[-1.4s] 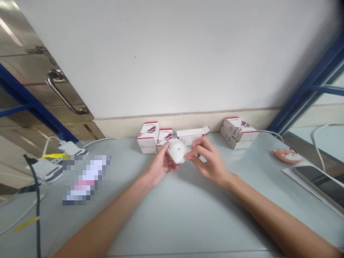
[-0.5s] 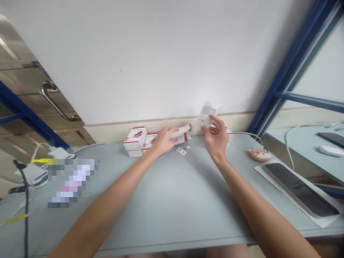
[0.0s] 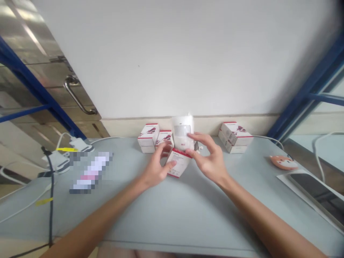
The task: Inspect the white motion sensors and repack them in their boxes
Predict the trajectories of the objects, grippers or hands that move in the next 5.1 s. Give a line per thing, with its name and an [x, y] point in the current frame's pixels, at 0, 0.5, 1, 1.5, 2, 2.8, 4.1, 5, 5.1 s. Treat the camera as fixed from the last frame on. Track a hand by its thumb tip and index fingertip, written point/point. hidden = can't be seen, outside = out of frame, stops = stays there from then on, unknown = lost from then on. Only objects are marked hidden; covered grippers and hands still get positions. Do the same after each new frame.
white motion sensor in plastic wrap: [183, 134] [169, 144] [170, 153] [173, 160] [174, 157] hidden hidden hidden hidden
red and white detector box: [178, 162] [168, 167] [168, 170] [172, 170] [173, 161] [172, 160] [172, 157] [171, 163] [172, 163]
white mounting plate: hidden hidden hidden hidden [197, 154] [172, 158] [173, 155] hidden hidden
small white swivel mount: [200, 148] [200, 148] [200, 148] [200, 148] [200, 148] [200, 148] [178, 152] hidden hidden
left hand: [176, 159]/[173, 144] [172, 172]/[162, 147] [173, 175]/[160, 145] [174, 177]/[161, 157] [173, 173]/[158, 159] [173, 175]/[163, 161] [171, 172]/[162, 156] [170, 169]/[170, 153] [172, 169]/[169, 153]
right hand: [189, 148]/[188, 136] [179, 159]/[175, 154] [179, 165]/[176, 148] [185, 162]/[179, 163] [195, 156]/[194, 154] [186, 162]/[174, 160] [184, 154]/[180, 154] [179, 161]/[179, 144] [178, 160]/[175, 151]

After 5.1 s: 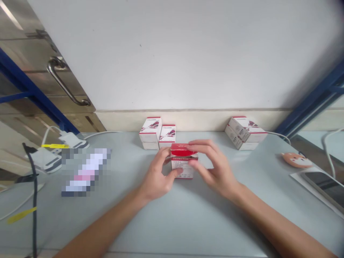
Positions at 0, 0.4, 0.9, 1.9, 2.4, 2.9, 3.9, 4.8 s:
red and white detector box: [183, 162] [185, 162] [178, 143] [167, 128] stops
red and white detector box: [239, 128] [239, 128] [239, 128] [239, 128] [233, 126] [189, 154] [210, 174] [189, 154]
left hand: [181, 169]/[179, 150] [181, 169]/[179, 151] [165, 147]/[158, 136] [146, 146]/[141, 131] [180, 166]/[186, 166] [188, 149]/[183, 136] [203, 181]/[214, 184] [191, 162]/[188, 167]
right hand: [192, 160]/[189, 149] [192, 163]/[191, 158] [185, 165]/[188, 141] [207, 135]/[202, 120] [230, 132]/[233, 120] [201, 157]/[197, 139] [204, 148]/[202, 146] [208, 155]/[199, 150]

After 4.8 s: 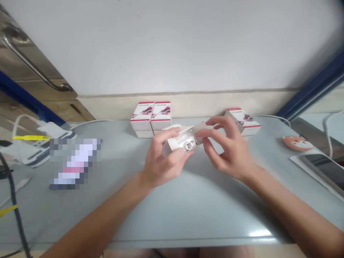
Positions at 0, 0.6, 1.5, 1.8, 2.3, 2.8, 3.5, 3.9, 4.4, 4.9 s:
white mounting plate: [189, 145] [188, 146] [208, 138] [208, 138] stops
small white swivel mount: hidden hidden hidden [195, 145] [195, 141] [210, 134] [217, 132] [222, 134] stops
left hand: [187, 150]/[183, 156] [184, 150]/[187, 156] [185, 148]/[182, 151] [187, 152]/[190, 157] [187, 149]/[187, 152] [185, 147]/[184, 149] [185, 149]/[187, 152] [186, 149]/[189, 150] [190, 155]/[199, 160] [185, 151]/[195, 139]
right hand: [205, 142]/[196, 137] [194, 152]/[188, 141] [211, 132]/[209, 130] [206, 152]/[200, 150] [201, 145]/[197, 142] [216, 136]/[209, 137] [216, 132]/[215, 132] [215, 140]/[209, 137] [199, 140]/[197, 138] [204, 133]/[204, 136]

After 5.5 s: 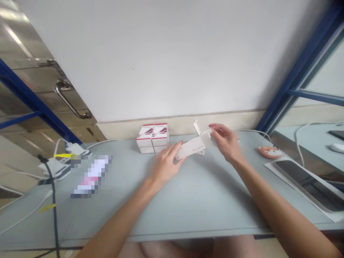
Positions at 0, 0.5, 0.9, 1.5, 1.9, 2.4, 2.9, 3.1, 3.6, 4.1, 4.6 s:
red and white detector box: [190, 148] [196, 138] [191, 138] [187, 138] stops
white motion sensor with antenna: [205, 136] [224, 129] [214, 132] [184, 158] [185, 152] [178, 159] [181, 162] [182, 163] [183, 164] [186, 168] [184, 167]
clear plastic bag: [207, 133] [225, 128] [216, 132] [188, 153] [189, 139] [183, 130] stops
left hand: [183, 156]/[183, 143] [190, 146]/[193, 137] [190, 143]/[190, 136] [182, 156]/[190, 157] [178, 150]/[186, 152] [174, 149]/[183, 149] [176, 157]/[185, 149] [176, 158]/[187, 150] [177, 157]/[189, 153] [180, 161]/[191, 159] [178, 162]/[190, 156]
right hand: [211, 129]/[211, 132] [237, 122]/[240, 128] [228, 126]/[231, 130] [191, 146]/[192, 143] [192, 127]/[195, 131] [189, 119]/[191, 116] [187, 144]/[187, 153] [187, 145]/[187, 154] [199, 131]/[204, 142] [232, 114]/[231, 122] [224, 120]/[226, 116]

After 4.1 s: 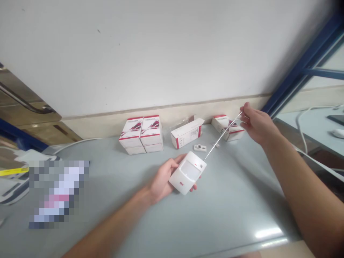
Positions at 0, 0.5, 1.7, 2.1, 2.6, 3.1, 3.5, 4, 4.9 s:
white motion sensor with antenna: [188, 173] [184, 173] [175, 168] [171, 160] [173, 163] [173, 163] [174, 164] [180, 169] [180, 168]
clear plastic bag: [180, 123] [180, 123] [180, 123] [180, 123] [180, 120] [205, 121] [197, 134] [198, 139] [192, 137]
left hand: [179, 165]/[193, 161] [177, 167]/[191, 157] [167, 161]/[178, 154] [166, 152]/[177, 149] [169, 154]/[180, 152] [167, 153]/[176, 151] [168, 154]/[177, 151] [175, 159]/[182, 149] [176, 155]/[175, 144]
right hand: [242, 101]/[238, 111] [231, 109]/[232, 105] [187, 144]/[187, 145] [188, 148]/[179, 139] [175, 120]/[181, 124] [223, 112]/[218, 109] [212, 124]/[205, 123] [212, 126]/[204, 125] [212, 128]/[204, 129]

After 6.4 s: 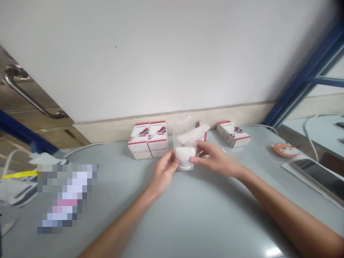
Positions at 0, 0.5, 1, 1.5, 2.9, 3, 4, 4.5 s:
white motion sensor with antenna: [185, 156] [185, 158] [185, 157] [184, 157] [169, 152] [170, 152] [178, 150] [179, 158]
clear plastic bag: [184, 138] [185, 151] [185, 154] [184, 155] [166, 150] [167, 150] [178, 150] [178, 161]
left hand: [183, 157]/[185, 151] [183, 162]/[185, 155] [183, 160]/[184, 154] [189, 168]/[184, 154] [174, 151]/[172, 139] [174, 151]/[173, 139] [181, 160]/[168, 143] [174, 150]/[173, 149]
right hand: [189, 160]/[188, 154] [191, 172]/[191, 159] [187, 170]/[191, 159] [186, 172]/[186, 162] [185, 156]/[183, 155] [186, 156]/[185, 156] [194, 146]/[197, 148] [193, 145]/[197, 154]

